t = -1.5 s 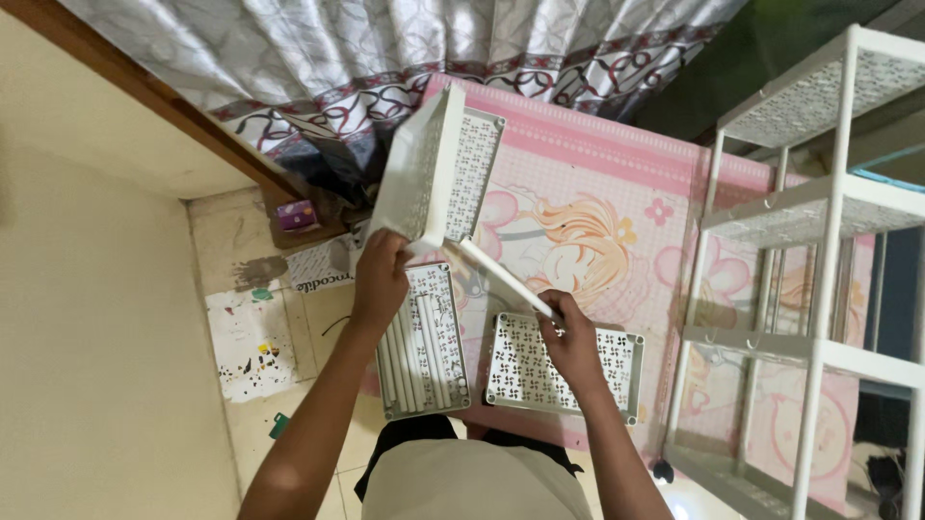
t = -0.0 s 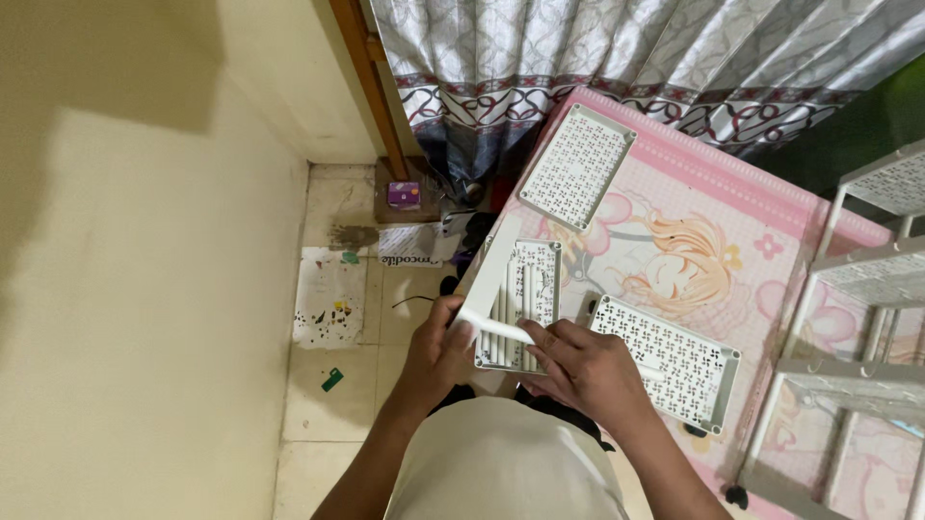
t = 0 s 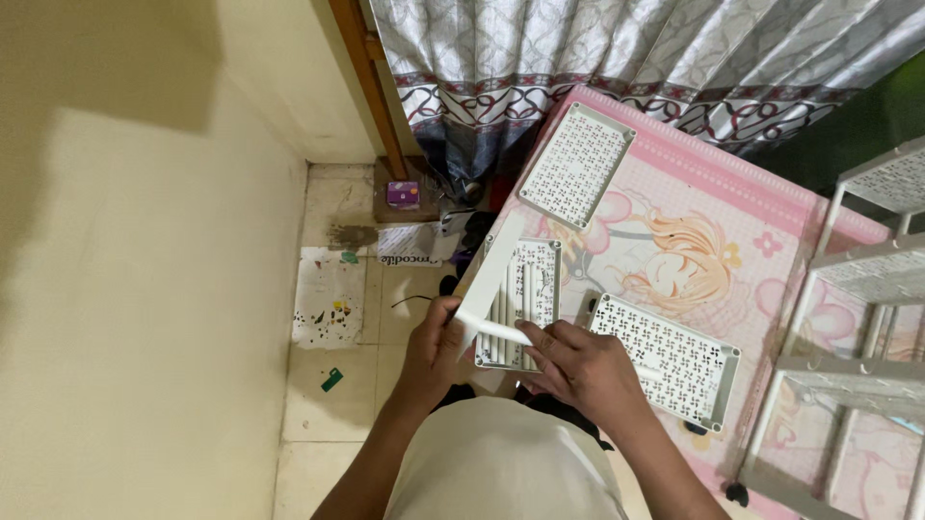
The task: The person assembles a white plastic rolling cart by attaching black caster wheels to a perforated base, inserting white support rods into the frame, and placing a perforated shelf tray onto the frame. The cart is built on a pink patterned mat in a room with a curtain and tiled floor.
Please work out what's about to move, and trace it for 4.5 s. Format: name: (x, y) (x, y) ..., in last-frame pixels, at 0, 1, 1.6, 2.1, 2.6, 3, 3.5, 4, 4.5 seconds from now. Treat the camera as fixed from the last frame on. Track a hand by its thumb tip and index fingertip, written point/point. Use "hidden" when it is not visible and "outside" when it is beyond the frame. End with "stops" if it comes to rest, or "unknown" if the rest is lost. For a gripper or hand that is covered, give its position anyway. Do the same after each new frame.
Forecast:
white perforated shelf tray: (488, 274) (470, 273) (475, 256) (524, 244) (511, 214) (533, 213) (622, 188) (663, 204) (649, 214)
white support rod: (556, 345) (545, 380) (528, 363) (575, 369) (565, 330) (580, 333) (636, 313) (670, 300) (649, 298)
left hand: (462, 319)/(470, 310) (457, 336)/(453, 319) (461, 340)/(457, 326) (497, 322)/(499, 324) (494, 296)/(498, 294) (517, 305)/(519, 304) (621, 256)/(618, 226) (658, 255)/(657, 249) (636, 258)/(629, 254)
right hand: (526, 364)/(522, 321) (509, 380)/(504, 351) (515, 368)/(500, 353) (537, 362)/(537, 340) (580, 342)/(580, 317) (594, 344)/(583, 316) (656, 316)/(655, 303) (677, 299)/(675, 290) (671, 315)/(666, 301)

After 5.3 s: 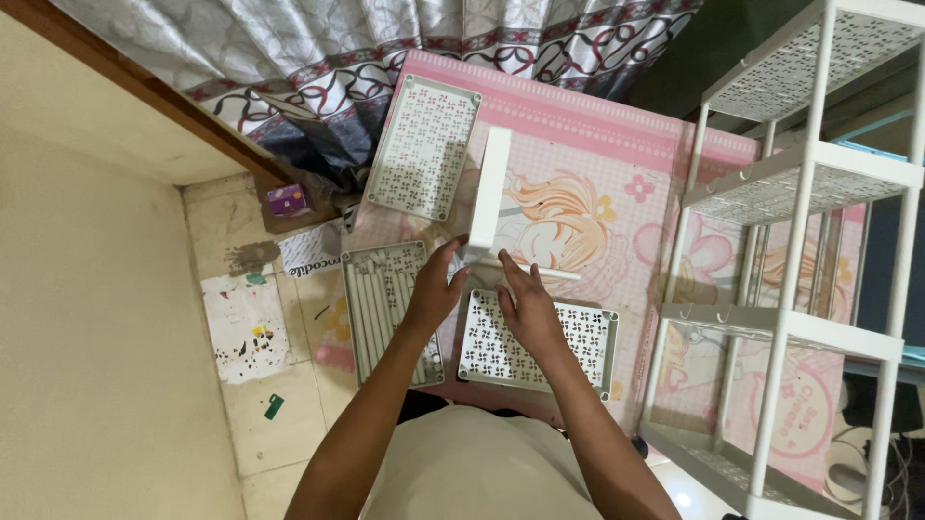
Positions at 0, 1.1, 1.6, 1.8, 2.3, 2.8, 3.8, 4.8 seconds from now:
white perforated shelf tray: (488, 195) (487, 195) (487, 195) (487, 195) (487, 195) (487, 195) (490, 178) (499, 177)
white support rod: hidden hidden (408, 307) (406, 303) (409, 320) (468, 310) (564, 250) (566, 253)
left hand: (469, 269)/(462, 237) (358, 376)/(370, 360) (354, 373)/(370, 347) (351, 354)/(378, 328) (365, 323)/(367, 309) (423, 317)/(422, 301) (483, 239)/(478, 210) (488, 233)/(481, 217)
right hand: (499, 289)/(504, 249) (404, 350)/(407, 328) (395, 347)/(413, 332) (394, 348)/(407, 339) (421, 362)/(422, 340) (470, 338)/(468, 319) (558, 266)/(556, 247) (545, 257)/(539, 242)

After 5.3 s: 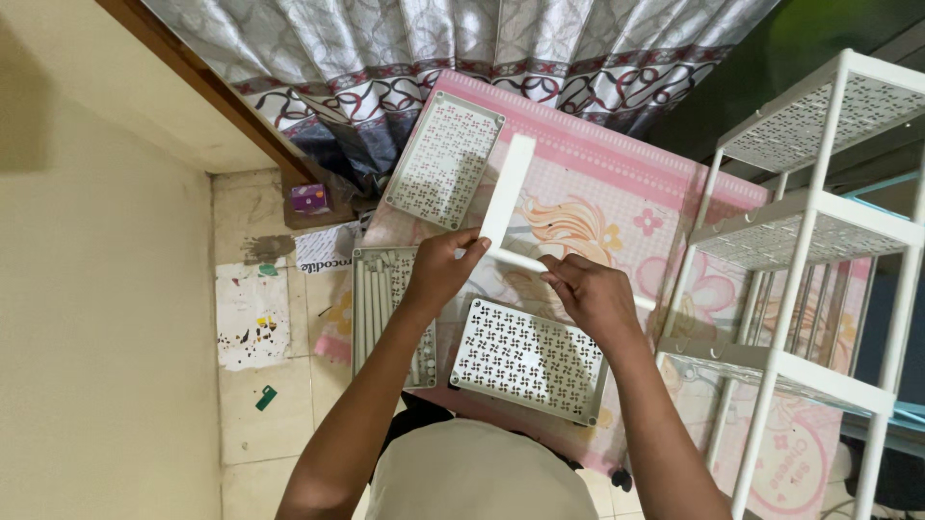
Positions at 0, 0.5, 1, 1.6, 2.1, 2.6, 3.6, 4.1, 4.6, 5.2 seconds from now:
white support rod: (546, 247) (572, 205) (566, 184) (569, 171) stops
white support rod: (571, 277) (571, 302) (551, 295) (545, 284) stops
white support rod: hidden hidden hidden hidden hidden hidden (372, 314) (358, 326) (480, 344) (567, 300)
left hand: (487, 244)/(489, 235) (508, 238)/(504, 233) (491, 265)/(488, 258) (487, 273)/(485, 262) (426, 318)/(432, 307) (348, 359)/(358, 346) (338, 366)/(354, 341) (337, 335)/(358, 315) (438, 342)/(444, 321) (480, 280)/(476, 256)
right hand: (544, 277)/(543, 262) (545, 305)/(540, 291) (533, 298)/(531, 286) (525, 309)/(514, 296) (468, 327)/(455, 313) (375, 357)/(374, 347) (369, 357)/(386, 344) (368, 361)/(378, 351) (456, 344)/(449, 327) (538, 292)/(538, 277)

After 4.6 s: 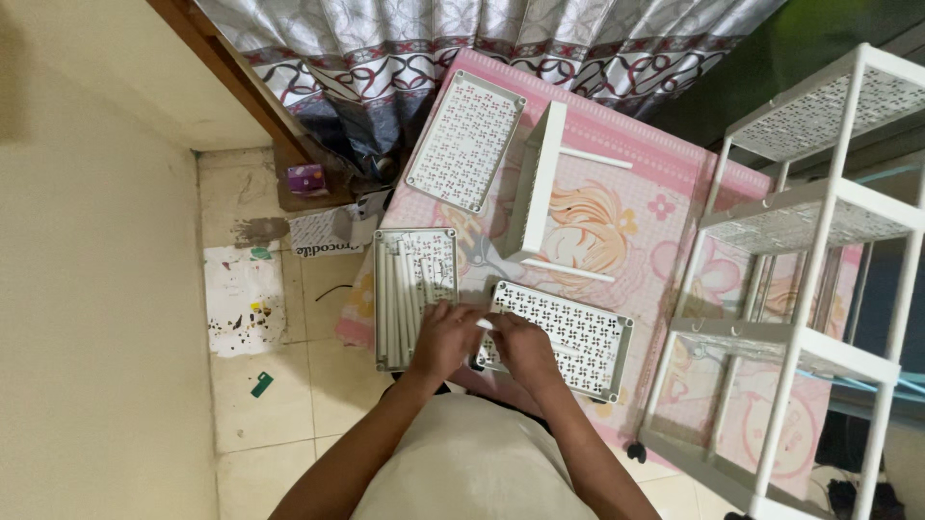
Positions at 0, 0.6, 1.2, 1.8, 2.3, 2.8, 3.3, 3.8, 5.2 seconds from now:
white perforated shelf tray: (538, 182) (538, 182) (531, 182) (533, 186) (535, 187) (534, 200) (540, 200) (558, 210) (553, 197)
white support rod: (596, 157) (596, 157) (596, 157) (596, 157) (596, 157) (621, 115) (650, 131) (661, 166) (660, 154)
white support rod: (568, 270) (568, 270) hidden hidden hidden (592, 252) (612, 229) (617, 238) (603, 208)
white support rod: (520, 335) (589, 289) (582, 277) (587, 273) (584, 275) (589, 300) (593, 296) (594, 305) (575, 269)
left hand: (476, 333)/(482, 311) (521, 270)/(516, 246) (527, 254)/(523, 243) (529, 261)/(527, 253) (536, 269)/(531, 259) (554, 215)/(551, 198) (551, 241)/(549, 242) (557, 264)/(554, 268) (529, 265)/(536, 240)
right hand: (496, 335)/(488, 318) (579, 283)/(578, 267) (576, 275)/(570, 260) (577, 272)/(566, 259) (572, 275)/(564, 264) (577, 306)/(568, 293) (579, 304)/(578, 281) (581, 275)/(586, 235) (574, 268)/(584, 233)

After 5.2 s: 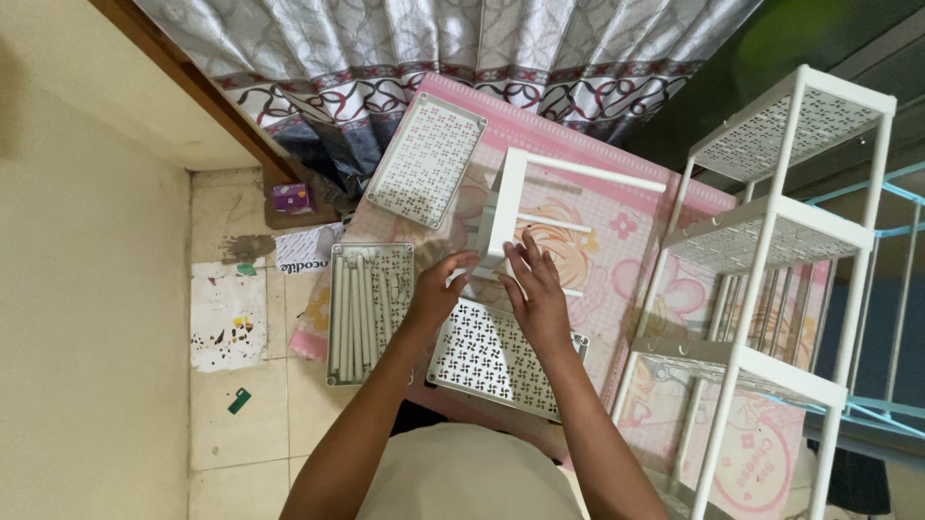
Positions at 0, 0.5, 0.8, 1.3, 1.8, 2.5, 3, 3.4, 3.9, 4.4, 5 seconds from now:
white perforated shelf tray: (500, 211) (500, 211) (500, 211) (500, 211) (500, 211) (500, 211) (500, 211) (500, 211) (501, 207) (490, 232) (488, 243)
white support rod: (596, 172) (596, 172) (596, 172) (596, 172) (596, 172) (596, 172) (596, 172) (596, 172) (596, 172) (590, 214) (588, 221)
white support rod: (554, 222) (554, 222) (554, 222) (554, 222) (554, 222) (554, 222) (554, 222) (554, 222) (554, 222) (547, 250) (549, 248)
white support rod: hidden hidden hidden (361, 323) (365, 306) (403, 342) (499, 326) (567, 309) (583, 277) (568, 306) (560, 318)
left hand: (467, 277)/(473, 253) (405, 325)/(411, 318) (346, 344)/(353, 338) (313, 365)/(328, 356) (315, 348)/(347, 325) (368, 341)/(380, 329) (446, 322)/(449, 307) (484, 293)/(486, 272) (499, 250)/(500, 231) (475, 275)/(477, 262) (470, 294)/(474, 278)
right hand: (503, 279)/(508, 244) (455, 328)/(448, 309) (365, 387)/(377, 348) (381, 362)/(383, 348) (373, 354)/(386, 337) (405, 354)/(398, 338) (489, 332)/(485, 317) (541, 307)/(537, 288) (551, 274)/(548, 256) (533, 304)/(525, 284) (521, 315)/(516, 293)

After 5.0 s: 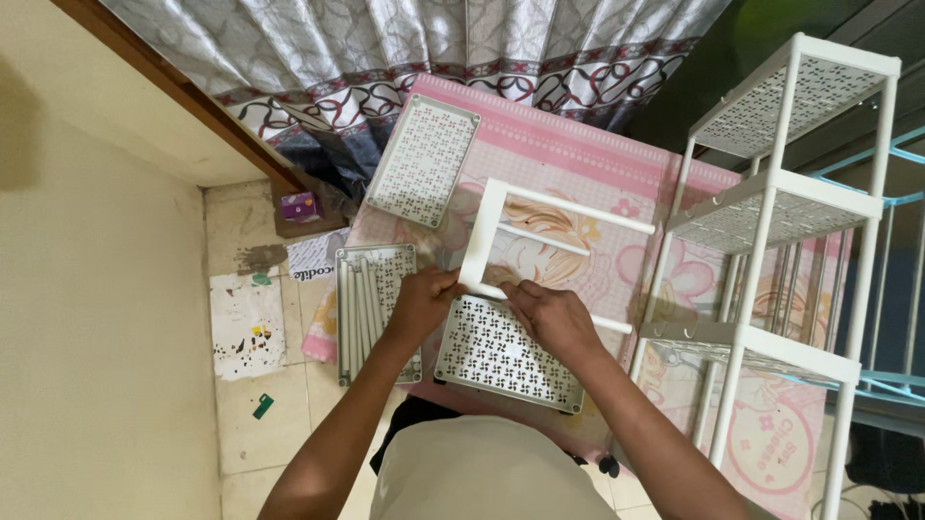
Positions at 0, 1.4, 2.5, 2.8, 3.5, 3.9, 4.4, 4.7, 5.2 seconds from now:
white perforated shelf tray: (481, 237) (486, 223) (496, 190) (493, 191) (492, 199) (488, 197) (507, 188) (549, 141) (528, 218)
white support rod: (580, 208) (582, 199) (578, 124) (574, 140) (580, 147) (566, 141) (598, 160) (656, 189) (632, 313)
white support rod: (543, 238) (536, 238) (555, 187) (553, 192) (559, 178) (552, 171) (573, 198) (603, 187) (599, 295)
white support rod: (554, 308) (543, 291) (558, 223) (547, 259) (535, 281) (532, 282) (517, 289) (475, 254) (424, 321)
left hand: (462, 289)/(465, 272) (467, 250)/(467, 240) (484, 245)/(481, 239) (474, 270)/(469, 266) (489, 280)/(494, 283) (504, 277)/(502, 277) (494, 269)/(490, 262) (472, 236)/(466, 204) (423, 294)/(416, 258)
right hand: (512, 307)/(506, 285) (543, 280)/(541, 258) (608, 240)/(606, 221) (591, 275)/(589, 259) (570, 296)/(567, 287) (604, 175)/(607, 147) (633, 190)/(631, 178) (656, 233)/(657, 225) (608, 351)/(619, 339)

